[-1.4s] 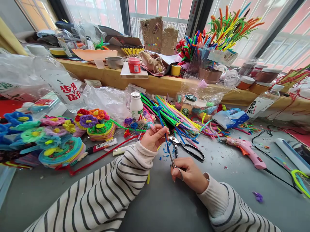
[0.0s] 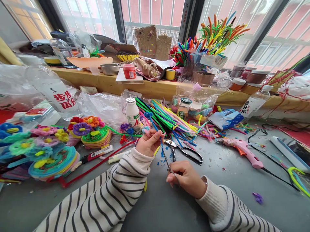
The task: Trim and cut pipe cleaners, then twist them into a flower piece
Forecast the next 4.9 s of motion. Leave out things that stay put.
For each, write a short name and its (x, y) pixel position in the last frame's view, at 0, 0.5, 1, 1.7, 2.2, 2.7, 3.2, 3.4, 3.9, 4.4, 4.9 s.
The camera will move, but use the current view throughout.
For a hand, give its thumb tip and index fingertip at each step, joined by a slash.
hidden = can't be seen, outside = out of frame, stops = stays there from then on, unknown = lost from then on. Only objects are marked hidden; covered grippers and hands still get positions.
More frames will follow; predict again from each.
blue pipe cleaner flower with stem: (156, 130) (157, 130) (159, 132) (156, 131) (156, 131) (157, 131) (157, 131) (155, 131) (162, 137) (170, 135) (161, 130)
small metal scissors: (169, 167) (169, 167) (169, 168) (169, 167) (169, 166) (169, 168) (170, 167) (172, 164) (178, 158) (179, 157) (170, 170)
left hand: (163, 132)/(157, 135) (162, 132)/(158, 133) (165, 133)/(160, 136) (161, 132)/(157, 134) (161, 132)/(157, 133) (161, 132)/(159, 133) (159, 132)/(158, 132) (158, 131)/(155, 132) (169, 138)/(162, 142) (172, 144)/(169, 140) (163, 134)/(163, 131)
right hand: (166, 177)/(176, 187) (166, 176)/(174, 187) (171, 181)/(166, 186) (168, 175)/(172, 186) (166, 173)/(174, 185) (170, 176)/(172, 185) (163, 173)/(178, 182) (167, 168)/(179, 181) (168, 163)/(169, 166) (170, 160)/(171, 165) (171, 182)/(168, 184)

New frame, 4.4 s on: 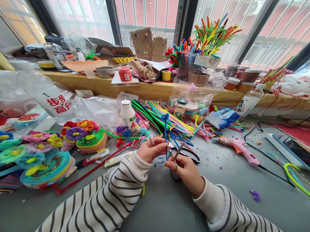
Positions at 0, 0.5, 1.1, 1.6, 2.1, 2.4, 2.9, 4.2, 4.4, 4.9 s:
blue pipe cleaner flower with stem: (166, 137) (157, 132) (158, 133) (157, 133) (157, 133) (156, 133) (156, 133) (154, 131) stops
small metal scissors: (175, 159) (166, 172) (166, 173) (167, 173) (166, 173) (166, 173) (166, 173) (168, 169) stops
left hand: (168, 145)/(166, 142) (159, 135)/(159, 133) (158, 137)/(158, 134) (158, 136)/(157, 133) (156, 137)/(156, 134) (156, 136)/(156, 133) (157, 136)/(156, 133) (156, 135)/(155, 132) (155, 135)/(155, 132) (155, 133)/(152, 132)
right hand: (167, 162)/(168, 167) (166, 185)/(165, 186) (168, 186)/(166, 191) (166, 185)/(167, 189) (167, 185)/(166, 190) (167, 186)/(167, 191) (166, 185)/(166, 189) (170, 179)/(173, 188) (168, 179)/(175, 187) (164, 175)/(176, 186)

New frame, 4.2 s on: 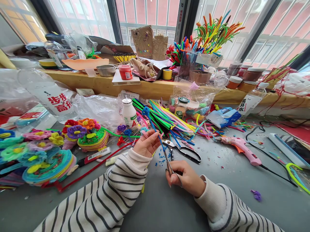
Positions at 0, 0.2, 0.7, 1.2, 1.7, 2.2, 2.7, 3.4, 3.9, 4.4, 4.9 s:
right hand: (171, 178)/(174, 186) (170, 178)/(176, 186) (165, 174)/(177, 184) (169, 181)/(164, 183) (164, 182)/(171, 185) (162, 174)/(178, 182) (168, 184)/(164, 183) (161, 178)/(176, 184) (170, 177)/(169, 184) (173, 185)/(166, 192) (173, 188)/(167, 194)

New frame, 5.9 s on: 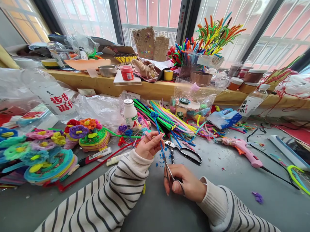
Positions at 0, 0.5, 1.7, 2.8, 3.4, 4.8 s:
right hand: (176, 187)/(169, 196) (172, 184)/(171, 195) (170, 182)/(170, 192) (165, 181)/(174, 188) (169, 181)/(175, 187) (168, 183)/(177, 187)

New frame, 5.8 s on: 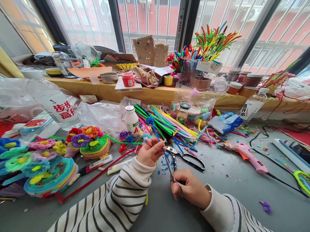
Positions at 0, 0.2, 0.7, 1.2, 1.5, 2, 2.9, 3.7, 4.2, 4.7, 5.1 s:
right hand: (172, 187)/(178, 199) (180, 186)/(174, 200) (176, 194)/(174, 203) (179, 189)/(174, 199) (179, 194)/(172, 201) (174, 198)/(177, 200) (177, 193)/(173, 201) (176, 195)/(175, 201) (167, 190)/(181, 195) (178, 192)/(175, 199) (174, 199)/(180, 197)

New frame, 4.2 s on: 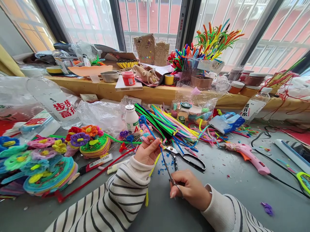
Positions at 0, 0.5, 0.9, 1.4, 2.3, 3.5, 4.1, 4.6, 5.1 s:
left hand: (160, 140)/(154, 140) (159, 139)/(154, 140) (165, 144)/(158, 144) (162, 142)/(160, 138) (164, 145)/(160, 144) (164, 143)/(159, 144) stops
right hand: (167, 190)/(181, 195) (178, 193)/(175, 199) (174, 199)/(180, 197) (164, 188)/(181, 195) (175, 199)/(175, 203) (171, 195)/(179, 199) (171, 195)/(179, 199) (166, 190)/(181, 196) (165, 188)/(181, 196)

